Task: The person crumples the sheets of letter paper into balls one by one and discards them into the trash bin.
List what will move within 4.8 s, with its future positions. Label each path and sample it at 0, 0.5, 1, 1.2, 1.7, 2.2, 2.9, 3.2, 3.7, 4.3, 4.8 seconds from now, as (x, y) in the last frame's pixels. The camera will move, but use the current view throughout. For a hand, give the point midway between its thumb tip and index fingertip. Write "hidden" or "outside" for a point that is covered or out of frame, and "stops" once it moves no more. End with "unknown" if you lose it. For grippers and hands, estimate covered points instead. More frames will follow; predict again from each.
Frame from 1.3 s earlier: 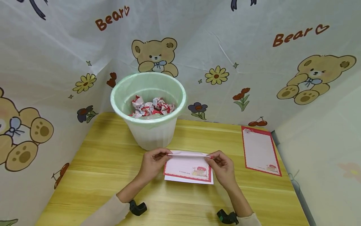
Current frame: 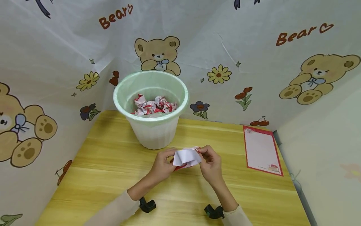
pink letter paper with red border: (187, 158) (191, 157) (191, 159) (190, 160) (186, 157) (189, 164) (189, 163) (190, 165) (187, 162) (185, 162) (192, 165)
left hand: (186, 157) (190, 158) (190, 155) (189, 156) (184, 157) (187, 164) (186, 164) (187, 166) (185, 162) stops
right hand: (199, 154) (203, 154) (201, 154) (199, 156) (193, 160) (197, 161) (197, 158) (196, 162) (195, 163) (197, 162) (201, 161)

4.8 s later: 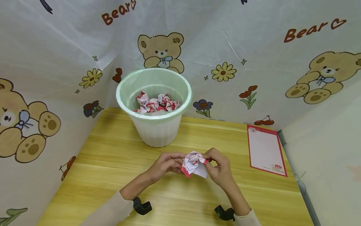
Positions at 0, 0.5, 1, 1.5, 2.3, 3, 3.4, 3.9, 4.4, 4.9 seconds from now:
pink letter paper with red border: (194, 164) (197, 168) (192, 168) (191, 165) (189, 162) (189, 165) (187, 165) stops
left hand: (188, 162) (192, 169) (190, 164) (189, 161) stops
right hand: (204, 161) (204, 166) (200, 166) (199, 162) (195, 164) (197, 168) (195, 166) (195, 165) (194, 165) (193, 162)

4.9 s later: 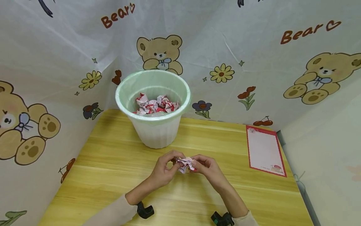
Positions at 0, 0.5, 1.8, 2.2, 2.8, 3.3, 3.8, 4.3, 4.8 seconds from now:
pink letter paper with red border: (185, 164) (188, 165) (188, 163) (188, 162) (188, 164) (186, 165) (181, 162) (178, 164) (175, 167)
left hand: (187, 163) (188, 165) (191, 165) (191, 166) (191, 168) (188, 168) (183, 165) (179, 167) (176, 170)
right hand: (193, 163) (193, 166) (196, 165) (195, 165) (195, 166) (193, 166) (191, 162) (199, 132) (198, 104)

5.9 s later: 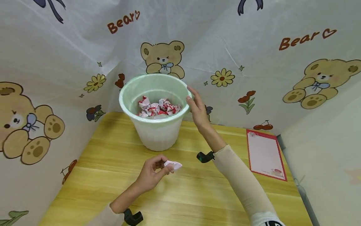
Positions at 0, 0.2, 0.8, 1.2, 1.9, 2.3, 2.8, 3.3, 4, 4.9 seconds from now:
pink letter paper with red border: (173, 166) (168, 159) (149, 123) (145, 106) (147, 90) (152, 93) (150, 103) hidden hidden hidden
left hand: (173, 168) (167, 161) (150, 125) (144, 107) (147, 91) (153, 93) (154, 90) (151, 90) (126, 90) (134, 140)
right hand: (191, 92) (191, 91) (191, 92) (191, 92) (191, 91) (191, 91) (191, 92) (192, 92) (221, 109) (266, 146)

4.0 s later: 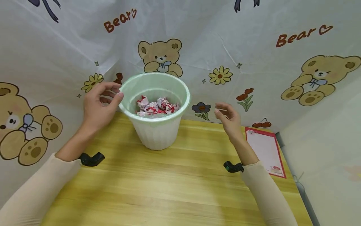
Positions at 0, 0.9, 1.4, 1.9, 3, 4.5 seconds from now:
pink letter paper with red border: (265, 151) (265, 151) (265, 151) (261, 151) (210, 157) (194, 166)
left hand: (123, 89) (133, 140) (146, 154) (153, 159) (166, 167) (183, 169)
right hand: (219, 107) (264, 144) (271, 153) (264, 157) (215, 167) (208, 167)

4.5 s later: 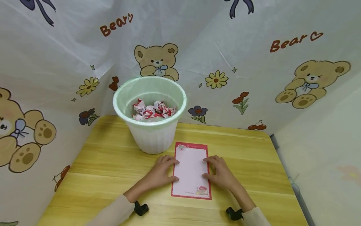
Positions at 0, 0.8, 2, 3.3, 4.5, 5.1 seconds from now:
pink letter paper with red border: (191, 170) (192, 170) (192, 175) (195, 171) (191, 162) (195, 166)
left hand: (180, 172) (181, 171) (180, 172) (182, 161) (190, 160) (192, 164)
right hand: (205, 170) (206, 171) (205, 176) (212, 166) (199, 163) (199, 166)

